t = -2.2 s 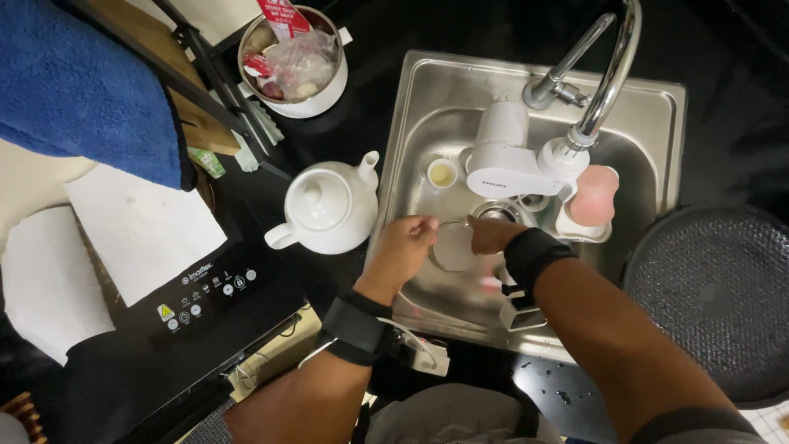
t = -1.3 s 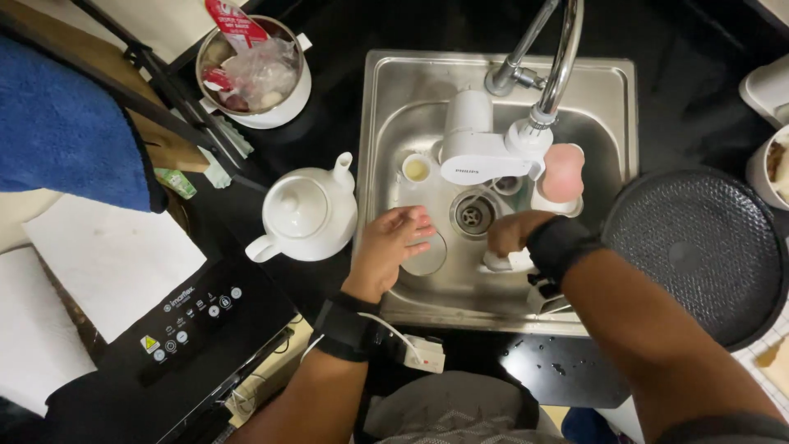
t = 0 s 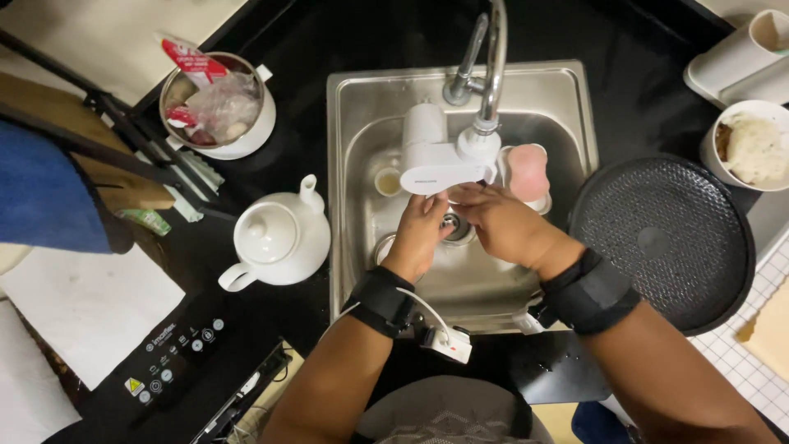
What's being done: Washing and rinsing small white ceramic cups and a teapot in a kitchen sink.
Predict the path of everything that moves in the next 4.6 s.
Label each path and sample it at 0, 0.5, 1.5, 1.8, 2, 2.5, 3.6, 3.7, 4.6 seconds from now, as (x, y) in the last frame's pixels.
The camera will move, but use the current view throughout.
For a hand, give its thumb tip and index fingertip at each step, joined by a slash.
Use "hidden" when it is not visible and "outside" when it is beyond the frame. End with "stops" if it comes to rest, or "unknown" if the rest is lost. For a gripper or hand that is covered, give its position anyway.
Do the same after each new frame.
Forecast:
small white ceramic cup: (454, 197) (463, 195) (461, 195) (460, 197) (464, 193) (470, 198) (456, 195) stops
left hand: (444, 193)/(442, 182) (448, 193)/(451, 184) (448, 189)/(449, 176) (448, 191)/(450, 176) (448, 188)/(452, 177) (454, 187)/(458, 173) (436, 182)/(445, 174) (437, 181)/(446, 173) (440, 177)/(451, 167)
right hand: (481, 225)/(451, 208) (492, 223)/(467, 199) (475, 220)/(453, 192) (472, 219)/(452, 193) (473, 207)/(461, 188) (480, 185)/(472, 174) (468, 214)/(461, 187) (467, 214)/(462, 187) (466, 213)/(469, 167)

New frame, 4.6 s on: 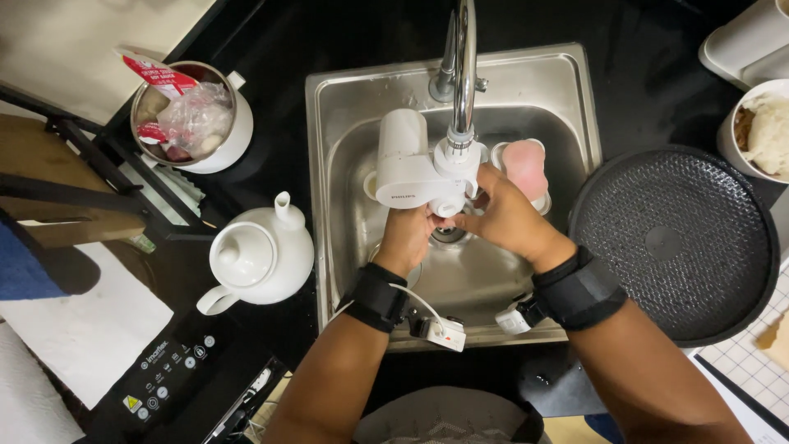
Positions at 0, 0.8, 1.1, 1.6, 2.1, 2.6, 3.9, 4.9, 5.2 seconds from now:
small white ceramic cup: (446, 205) (445, 204) (444, 204) (446, 204) (447, 231) (439, 260) (437, 280) stops
black textured frying pan: (672, 244) (672, 244) (672, 244) (672, 244) (672, 244) (672, 244) (672, 244) (672, 244) (627, 235)
left hand: (426, 183)/(438, 171) (427, 192)/(434, 176) (434, 193)/(434, 176) (431, 198)/(433, 180) (438, 215)/(446, 223) (413, 244)/(416, 238) (409, 245)/(410, 243) (527, 257)/(526, 245) (545, 257)/(540, 240)
right hand: (452, 222)/(454, 174) (449, 210)/(448, 178) (453, 219)/(444, 199) (451, 213)/(445, 194) (445, 215)/(444, 222) (454, 277)/(429, 249) (439, 261)/(433, 249) (628, 243)/(646, 207) (720, 206)/(752, 183)

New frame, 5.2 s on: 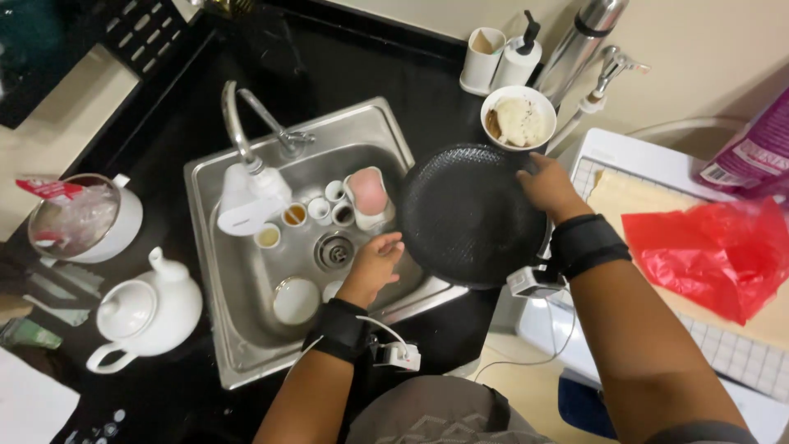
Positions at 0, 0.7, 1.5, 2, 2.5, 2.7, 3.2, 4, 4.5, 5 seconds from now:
small white ceramic cup: (268, 236) (268, 236) (268, 236) (268, 236) (268, 236) (268, 236) (268, 236) (268, 236) (274, 248) (303, 265)
black textured frying pan: (473, 216) (461, 226) (461, 218) (475, 181) stops
white bowl of leftover rice: (518, 118) (494, 118) (437, 82) (429, 77) stops
left hand: (401, 245)/(401, 237) (397, 246)/(400, 248) (403, 248)/(406, 244) (440, 240)/(423, 223) (373, 258)/(360, 240) (299, 278)/(293, 265) (260, 286)/(271, 277) (226, 295)/(251, 288) stops
right hand: (519, 173)/(534, 152) (516, 164)/(512, 146) (458, 141)/(449, 115) (481, 166)/(473, 146) (443, 219)/(435, 199) (394, 231)/(389, 216) (343, 271)/(333, 252) (289, 269)/(286, 261) (287, 279)/(283, 277) (307, 269)/(306, 268)

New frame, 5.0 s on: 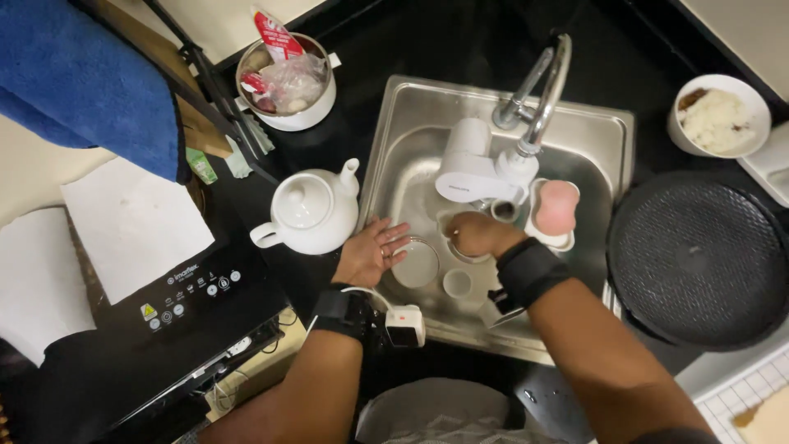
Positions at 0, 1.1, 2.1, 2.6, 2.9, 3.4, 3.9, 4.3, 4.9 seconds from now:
small white ceramic cup: (454, 232) (476, 213) (491, 210) (496, 206) (488, 209) (489, 212) (494, 213) (487, 234) (486, 215)
left hand: (376, 219)/(392, 219) (381, 222)/(390, 221) (380, 223)/(386, 221) (414, 216)/(419, 217) (462, 200)/(473, 199) (475, 199)/(484, 191) (475, 203)/(484, 196) (482, 220)/(490, 217) (475, 206)/(486, 201)
right hand: (454, 238)/(449, 234) (482, 208)/(482, 201) (481, 232)/(491, 216) (486, 223)/(488, 200) (481, 231)/(481, 207) (490, 236)/(485, 211) (492, 232)/(486, 215) (499, 227)/(494, 227) (490, 227)/(497, 212)

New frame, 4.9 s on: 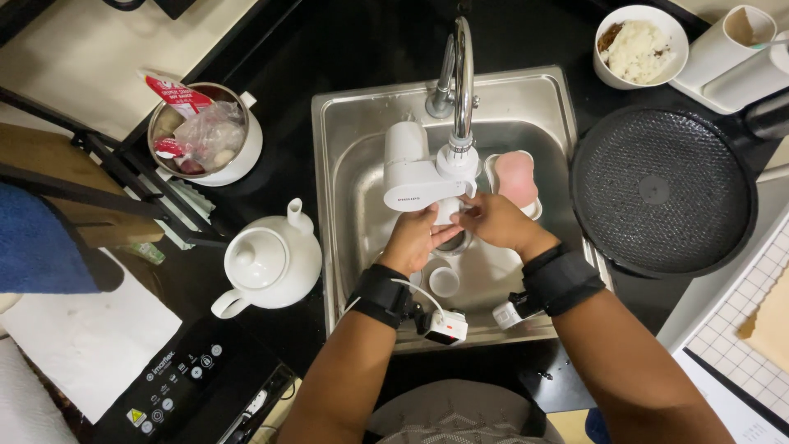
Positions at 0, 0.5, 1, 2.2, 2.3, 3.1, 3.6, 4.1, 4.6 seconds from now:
small white ceramic cup: (448, 211) (456, 210) (452, 209) (452, 229) (452, 231) (469, 256) (479, 273) (485, 280) (483, 278)
left hand: (435, 204)/(444, 195) (445, 198)/(454, 202) (439, 203)/(440, 190) (433, 216)/(439, 221) (433, 218)/(438, 222) (446, 247)/(447, 240) (423, 225)/(425, 225) (411, 230)/(412, 231) (419, 228)/(421, 232)
right hand: (455, 221)/(458, 202) (459, 201)/(453, 198) (457, 203)/(451, 198) (455, 208)/(453, 212) (455, 212)/(450, 211) (487, 275)/(457, 247) (503, 276)/(471, 263) (500, 278)/(478, 285) (480, 274)/(467, 272)

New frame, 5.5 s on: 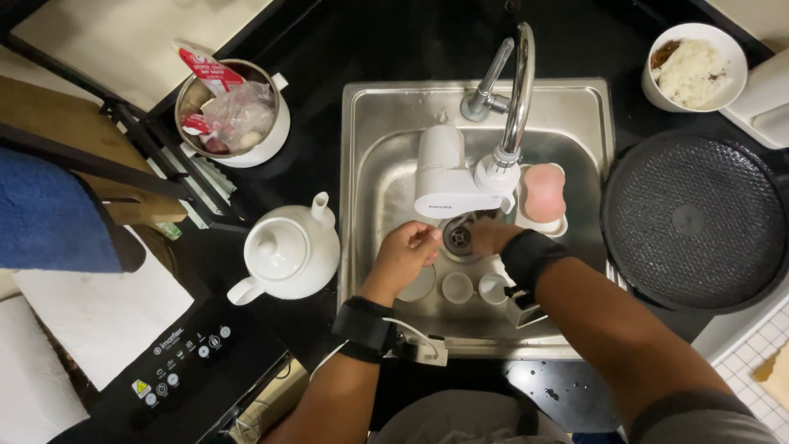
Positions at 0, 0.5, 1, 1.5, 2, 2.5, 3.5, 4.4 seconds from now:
small white ceramic cup: hidden (466, 240) (460, 236) (475, 207) (459, 215) stops
left hand: (437, 234)/(438, 237) (439, 234)/(440, 238) (445, 237)/(444, 241) (456, 233)/(454, 236) (442, 207)/(447, 206) (449, 207)/(451, 192) (451, 205)/(455, 192) (443, 200)/(452, 189)
right hand: (475, 247)/(470, 237) (481, 250)/(474, 248) (475, 248)/(470, 246) (480, 200)/(477, 190) (461, 227)/(454, 215) (473, 239)/(457, 211) (473, 230)/(460, 214) (467, 221)/(465, 194)

